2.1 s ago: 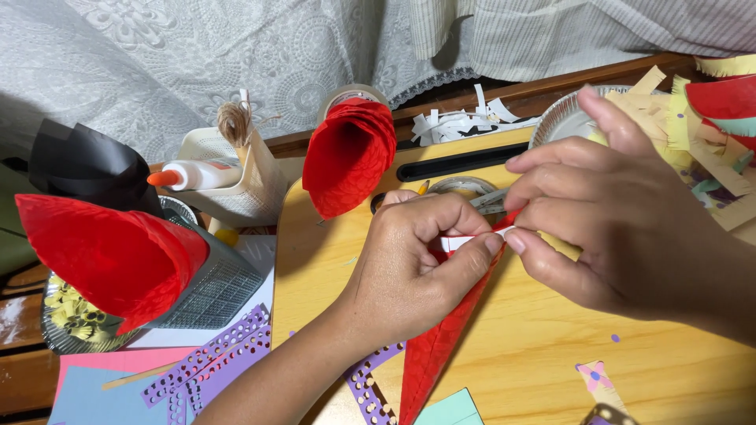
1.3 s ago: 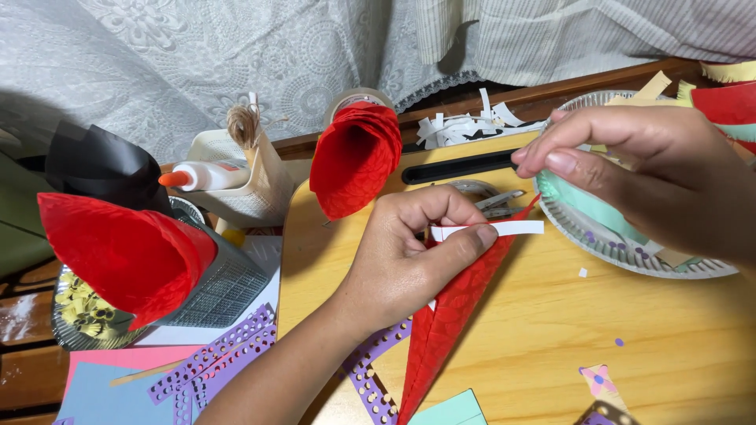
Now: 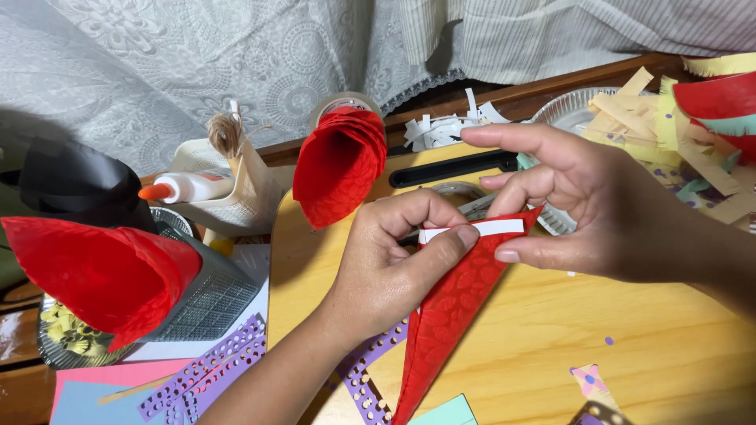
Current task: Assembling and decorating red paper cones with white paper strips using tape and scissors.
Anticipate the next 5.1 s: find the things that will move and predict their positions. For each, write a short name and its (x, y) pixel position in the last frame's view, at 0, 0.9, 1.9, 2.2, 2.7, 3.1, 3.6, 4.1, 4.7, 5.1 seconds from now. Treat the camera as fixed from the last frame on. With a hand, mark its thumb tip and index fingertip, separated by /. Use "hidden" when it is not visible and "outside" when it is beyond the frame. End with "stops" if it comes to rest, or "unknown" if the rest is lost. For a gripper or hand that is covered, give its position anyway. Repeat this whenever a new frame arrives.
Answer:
long white tape strip: (477, 229) (478, 228) (462, 224) (477, 229) (470, 234) (480, 229) (482, 226) (482, 225) (478, 222) (478, 218)
left hand: (474, 228)/(468, 248) (467, 227)/(462, 246) (431, 209)/(444, 236) (451, 228)/(453, 242) (452, 236)/(455, 249) (452, 230)/(450, 245) (446, 223)/(446, 233) (448, 222)/(448, 232) (449, 220)/(446, 234) (442, 216)/(442, 229)
right hand: (498, 260)/(464, 137) (503, 228)/(465, 137) (497, 222)/(463, 149) (509, 194)/(461, 184) (485, 234)/(483, 238) (503, 179)/(486, 222) (540, 182)/(512, 229) (536, 185)/(510, 230) (507, 224)/(503, 234) (516, 184)/(493, 210)

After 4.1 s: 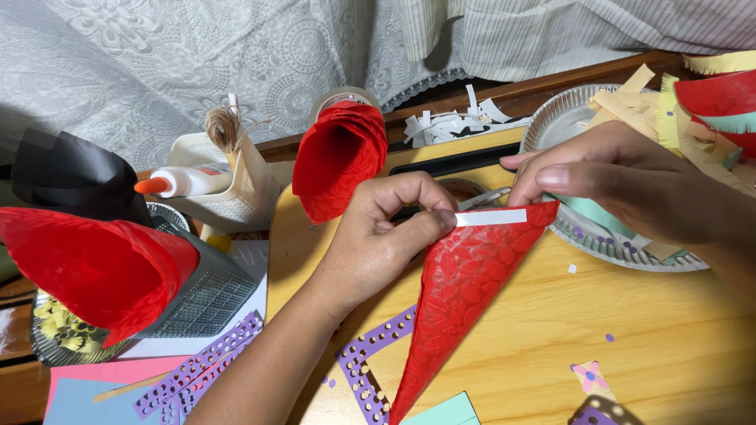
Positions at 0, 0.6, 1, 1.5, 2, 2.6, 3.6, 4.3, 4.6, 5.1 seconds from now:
red paper cone: (461, 289) (459, 288) (457, 283) (614, 103) (575, 281) (571, 289) stops
long white tape strip: (488, 217) (483, 215) (483, 211) (677, 18) (529, 213) (526, 220) stops
black-handled scissors: (471, 202) (471, 202) (471, 202) (471, 202) (424, 224) (429, 221) (346, 136) (375, 130) (401, 138) (391, 135)
white tape roll: (461, 195) (461, 195) (461, 195) (461, 195) (461, 195) (461, 195) (461, 195) (502, 160) (482, 186) (467, 173)
left hand: (452, 215)/(452, 225) (453, 213)/(450, 227) (446, 209)/(446, 222) (404, 158)/(413, 137) (392, 241)/(395, 222) (393, 244)/(395, 218) (370, 174)/(359, 138) (420, 196)/(393, 132) (438, 212)/(411, 147) (430, 202)/(376, 95)
right hand: (543, 177)/(515, 224) (511, 217)/(507, 228) (520, 178)/(497, 204) (626, 95)/(602, 98) (563, 193)/(565, 210) (561, 143)/(541, 124) (491, 140)/(475, 138) (594, 133)/(560, 151) (564, 149)/(538, 166) (556, 160)/(490, 166)

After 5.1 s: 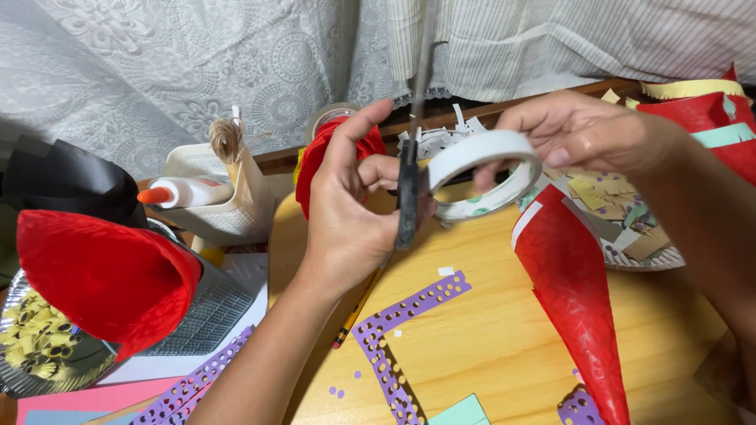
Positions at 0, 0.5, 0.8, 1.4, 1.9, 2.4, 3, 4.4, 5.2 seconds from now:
black-handled scissors: (412, 139) (428, 150) (407, 139) (419, 159) (386, 215) (393, 220) (400, 219) (401, 222) (415, 141)
white tape roll: (482, 175) (479, 185) (479, 202) (473, 199) (465, 216) (464, 220) (466, 225) (463, 221) (470, 203)
left hand: (442, 204)/(389, 104) (442, 202)/(396, 108) (438, 200)/(395, 119) (433, 212)/(421, 183) (346, 281)/(343, 220) (360, 276)/(349, 257) (349, 271)/(337, 261) (371, 276)/(349, 261) (414, 194)/(418, 145)
right hand: (557, 164)/(494, 171) (504, 186)/(471, 156) (527, 188)/(493, 166) (493, 208)/(461, 156) (484, 216)/(456, 175) (485, 215)/(451, 169) (489, 221)/(453, 177) (486, 221)/(455, 168) (497, 108)/(489, 78)

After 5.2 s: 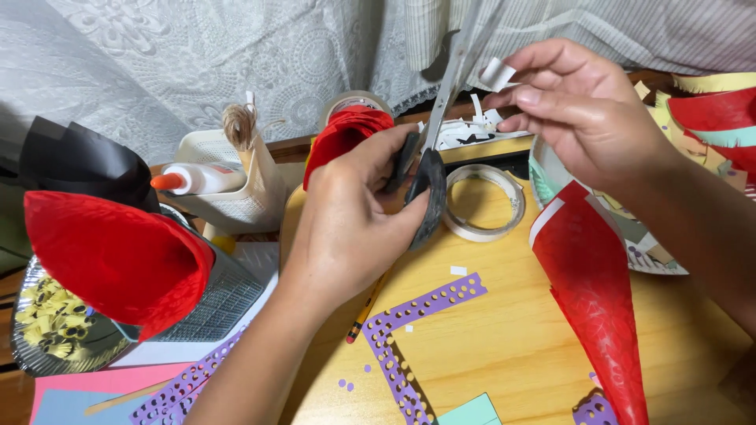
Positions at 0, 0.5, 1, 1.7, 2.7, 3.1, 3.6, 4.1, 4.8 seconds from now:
black-handled scissors: (433, 132) (456, 153) (461, 158) (461, 159) (461, 159) (461, 160) (447, 148) (458, 195) hidden
small white tape piece: (496, 74) (505, 92) (498, 102) (495, 107) (496, 109) (498, 109) (505, 104) (533, 77) (515, 117)
left hand: (429, 188)/(435, 138) (451, 203)/(442, 145) (453, 207)/(456, 158) (452, 206)/(456, 165) (445, 212)/(451, 161) (442, 212)/(457, 164) (443, 201)/(451, 181) (429, 227)/(419, 229) (514, 160)/(504, 156)
right hand: (519, 100)/(512, 68) (510, 103)/(520, 82) (505, 113)/(542, 22) (506, 119)/(540, 32) (502, 119)/(542, 32) (502, 119)/(542, 33) (502, 108)/(540, 19) (581, 55)/(547, 19) (558, 143)/(520, 53)

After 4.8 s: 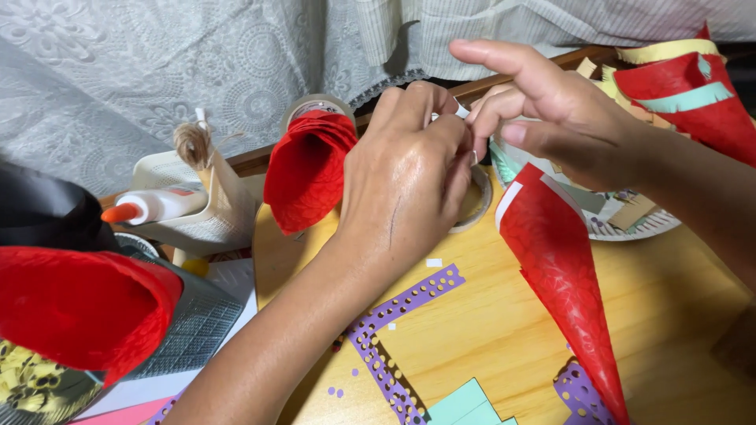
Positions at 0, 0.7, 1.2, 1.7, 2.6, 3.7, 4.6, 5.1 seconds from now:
red paper cone: (556, 262) (556, 262) (568, 285) (564, 306) (564, 306) (579, 327) (575, 327) (571, 327)
long white tape strip: (507, 203) (507, 203) (499, 228) (487, 252) (490, 257) (488, 310) stops
small white tape piece: (461, 112) (494, 187) (493, 207) (504, 222) (503, 227) (484, 288) stops
left hand: (465, 154)/(455, 152) (472, 185)/(472, 194) (478, 200)/(478, 207) (494, 218)/(492, 225) (491, 223)/(483, 230) (476, 279)/(477, 275) (473, 277)/(473, 273) (471, 279)/(470, 276)
right hand: (503, 134)/(458, 48) (567, 166)/(557, 136) (532, 216)/(523, 175) (518, 245)/(523, 197) (521, 257)/(523, 204) (505, 295)/(524, 279) (506, 298)/(522, 280) (508, 299)/(516, 282)

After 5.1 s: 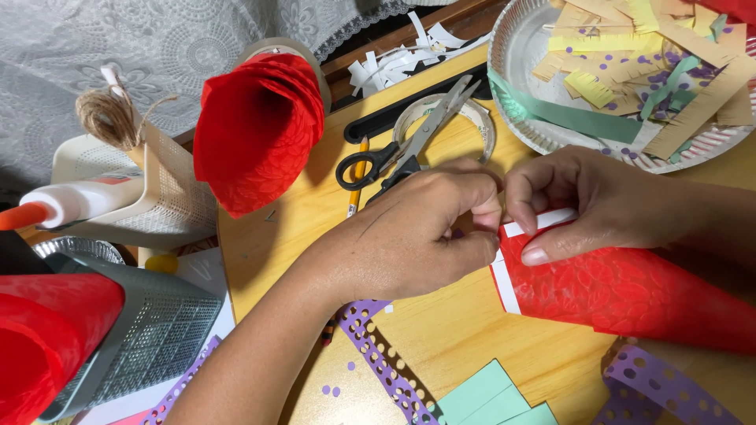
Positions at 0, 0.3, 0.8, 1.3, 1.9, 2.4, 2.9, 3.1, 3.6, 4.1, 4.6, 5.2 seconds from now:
red paper cone: (617, 292) (617, 292) (617, 291) (617, 291) (617, 299) (630, 292) (608, 279) (603, 276) (593, 257) (596, 274) (599, 272) (596, 291)
long white tape strip: (504, 284) (506, 285) (508, 284) (509, 284) (508, 297) (508, 270) (497, 232) (493, 233) (498, 203) (511, 225) (517, 215) (506, 244)
small white tape piece: (497, 256) (499, 257) (501, 256) (502, 256) (502, 246) (503, 239) (501, 202) (506, 183) (521, 156) (532, 176) (536, 171) (516, 219)
left hand: (480, 243)/(478, 239) (482, 244)/(475, 240) (482, 242)/(472, 239) (486, 251)/(478, 241) (494, 263)/(485, 230) (525, 213)/(478, 239) (517, 176)/(481, 217) (506, 197)/(476, 217) (500, 183)/(499, 197) (504, 202)/(503, 222) (512, 207)/(494, 236) (438, 132)/(426, 150)
right hand: (526, 259)/(535, 238) (525, 258)/(532, 240) (528, 259)/(536, 241) (529, 262)/(535, 242) (527, 275)/(542, 255) (531, 256)/(552, 227) (530, 222)/(530, 175) (528, 212)/(507, 129) (539, 173)/(541, 169) (532, 190)/(530, 202) (531, 182)/(530, 199) (512, 206)/(524, 223)

